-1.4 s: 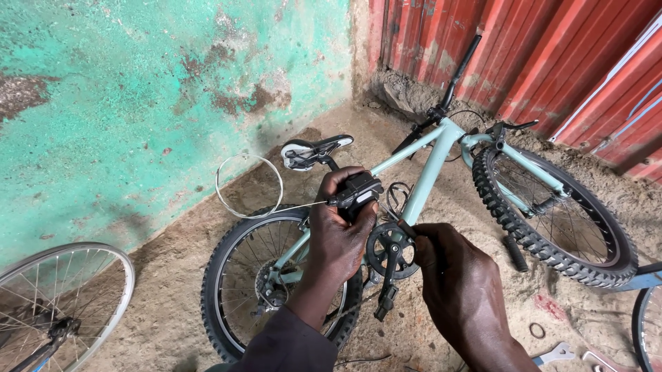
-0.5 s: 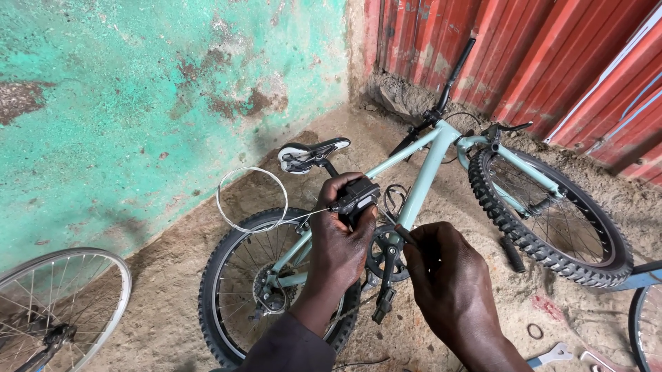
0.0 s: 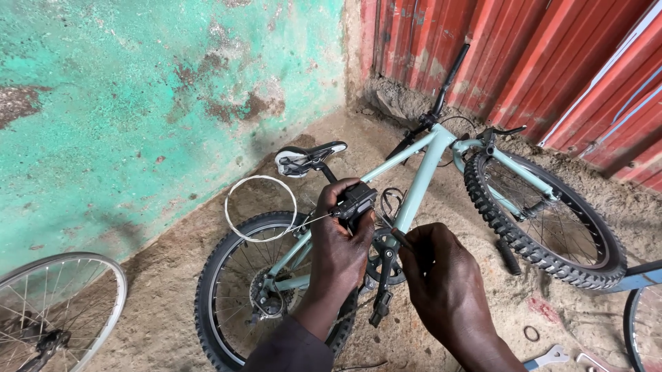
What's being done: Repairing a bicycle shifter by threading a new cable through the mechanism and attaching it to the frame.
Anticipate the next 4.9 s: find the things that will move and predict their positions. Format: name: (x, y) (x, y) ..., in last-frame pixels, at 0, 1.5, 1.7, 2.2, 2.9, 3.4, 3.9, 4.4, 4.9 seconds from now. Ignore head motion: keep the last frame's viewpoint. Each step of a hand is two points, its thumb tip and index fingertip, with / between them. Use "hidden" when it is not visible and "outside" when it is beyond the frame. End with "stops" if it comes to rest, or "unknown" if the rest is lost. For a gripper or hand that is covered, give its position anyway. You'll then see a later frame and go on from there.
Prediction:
left hand: (377, 219)/(360, 184) (385, 227)/(370, 186) (384, 226)/(367, 188) (385, 228)/(368, 188) (383, 226)/(369, 191) stops
right hand: (404, 255)/(412, 249) (413, 244)/(420, 248) (410, 241)/(400, 260) (413, 238)/(416, 239) (414, 239)/(408, 240) (412, 240)/(409, 240) (405, 250)/(401, 247) (408, 251)/(391, 248) (408, 246)/(399, 258)

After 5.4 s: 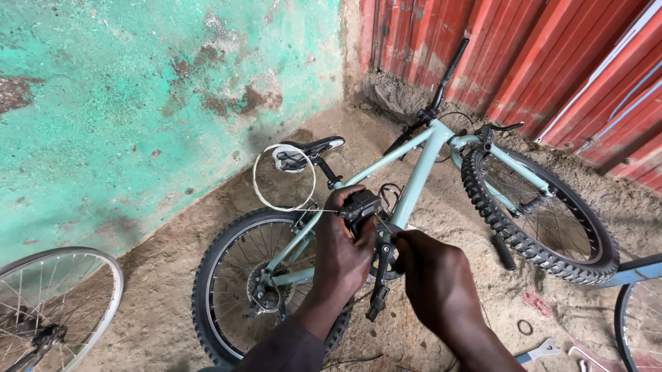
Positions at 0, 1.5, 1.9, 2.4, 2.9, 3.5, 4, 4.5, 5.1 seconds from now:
right hand: (407, 246)/(391, 237) (413, 241)/(399, 251) (400, 245)/(402, 249) (398, 242)/(390, 253) (396, 249)/(393, 246) (398, 246)/(389, 248) (396, 251)/(395, 245) (403, 250)/(398, 249) (407, 244)/(401, 248)

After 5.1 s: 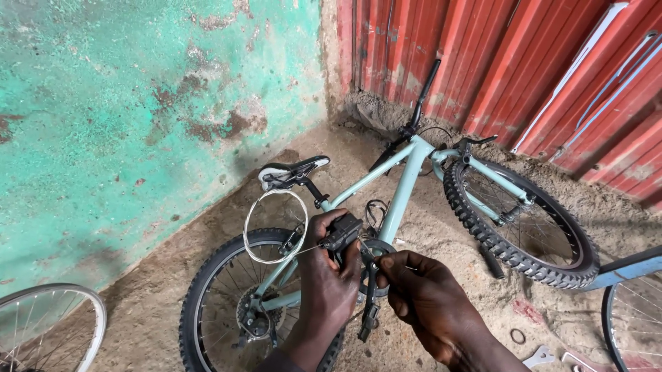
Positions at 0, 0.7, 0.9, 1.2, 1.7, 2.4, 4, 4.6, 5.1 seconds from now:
black gear shifter with coiled cable: (341, 234) (333, 224) (335, 231) (400, 254) (434, 262) (386, 311) (375, 355) (344, 292) (309, 248)
small black and orange screwdriver: (376, 263) (385, 244) (388, 238) (431, 258) (499, 289) hidden hidden (419, 280) (361, 248)
left hand: (361, 246)/(345, 213) (351, 238)/(340, 208) (353, 244)/(342, 218) (415, 275)/(409, 245) (449, 277)/(448, 261) (368, 279)/(389, 288) (369, 330)/(379, 323) (342, 291)/(349, 262) (294, 244)/(298, 223)
right hand: (388, 264)/(382, 268) (395, 255)/(388, 257) (401, 246)/(396, 242) (462, 263)/(444, 258) (509, 304)/(490, 292) (440, 266)/(441, 277) (467, 204)/(469, 215) (403, 286)/(404, 283) (340, 254)/(342, 238)

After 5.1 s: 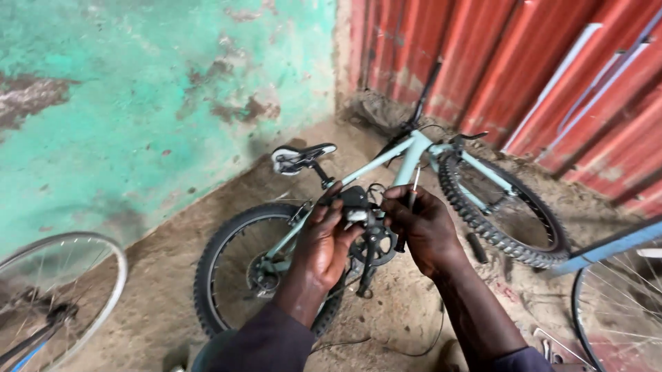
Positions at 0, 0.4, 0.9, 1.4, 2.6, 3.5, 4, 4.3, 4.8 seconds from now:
black gear shifter with coiled cable: (354, 208) (365, 218) (365, 217) (345, 223) (340, 218) (333, 215) stops
small black and orange screwdriver: (410, 204) (408, 216) (412, 214) (396, 209) (381, 218) stops
left hand: (340, 203)/(340, 185) (353, 202)/(344, 217) (359, 219)/(352, 221) (349, 223)/(340, 215) (359, 252)/(329, 208) (338, 230)/(334, 216) (336, 225)/(332, 211) (340, 225)/(335, 211) (349, 226)/(335, 211)
right hand: (389, 210)/(390, 195) (386, 216)/(383, 208) (390, 218)/(387, 210) (374, 209)/(372, 209) (359, 224)/(356, 221) (356, 227)/(359, 218) (355, 225)/(360, 218) (356, 226)/(364, 222) (355, 233)/(363, 224)

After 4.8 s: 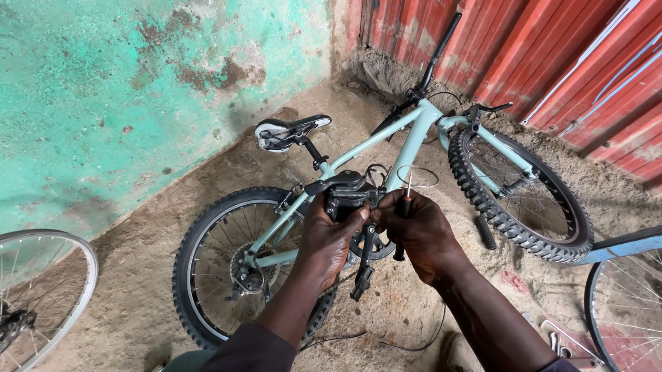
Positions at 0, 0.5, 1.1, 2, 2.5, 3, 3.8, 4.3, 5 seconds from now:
black gear shifter with coiled cable: (348, 192) (342, 190) (348, 187) (359, 189) (354, 188) (346, 185) (363, 190) (367, 188) (372, 192)
small black and orange screwdriver: (404, 206) (400, 209) (398, 212) (399, 210) (404, 209) (400, 208) (419, 200) (434, 189) (407, 209)
left hand: (366, 208)/(353, 191) (363, 205)/(352, 194) (362, 211)/(345, 191) (367, 203)/(345, 174) (362, 214)/(349, 193) (360, 209)/(350, 184) (367, 215)/(365, 183) (363, 215)/(366, 191) (366, 218)/(369, 195)
right hand: (373, 216)/(382, 207) (369, 211)/(370, 210) (374, 213)/(375, 211) (373, 212)/(375, 209) (369, 206)/(374, 216) (376, 208)/(372, 208) (372, 203)/(378, 197) (402, 197)/(401, 190) (381, 211)/(377, 205)

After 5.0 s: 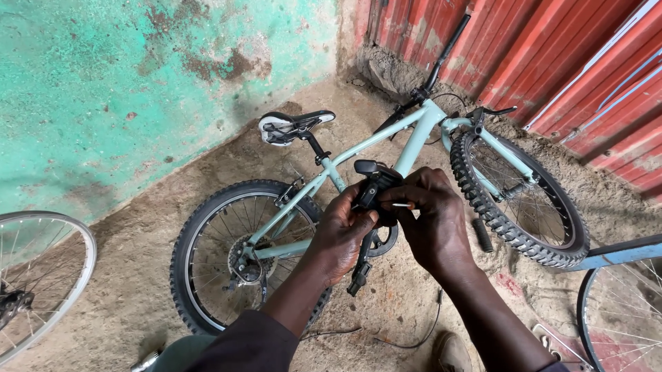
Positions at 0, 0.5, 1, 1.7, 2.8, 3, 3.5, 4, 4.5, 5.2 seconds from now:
small black and orange screwdriver: (412, 206) (403, 215) (401, 213) (406, 211) (408, 216) (407, 217) (398, 224) stops
right hand: (386, 207)/(382, 201) (388, 214)/(381, 206) (385, 218)/(382, 210) (383, 214)/(379, 204) (389, 218)/(380, 205) (391, 217)/(380, 205) (391, 216)/(383, 210) (392, 222)/(383, 214) (390, 223)/(386, 213) (395, 219)/(390, 211)

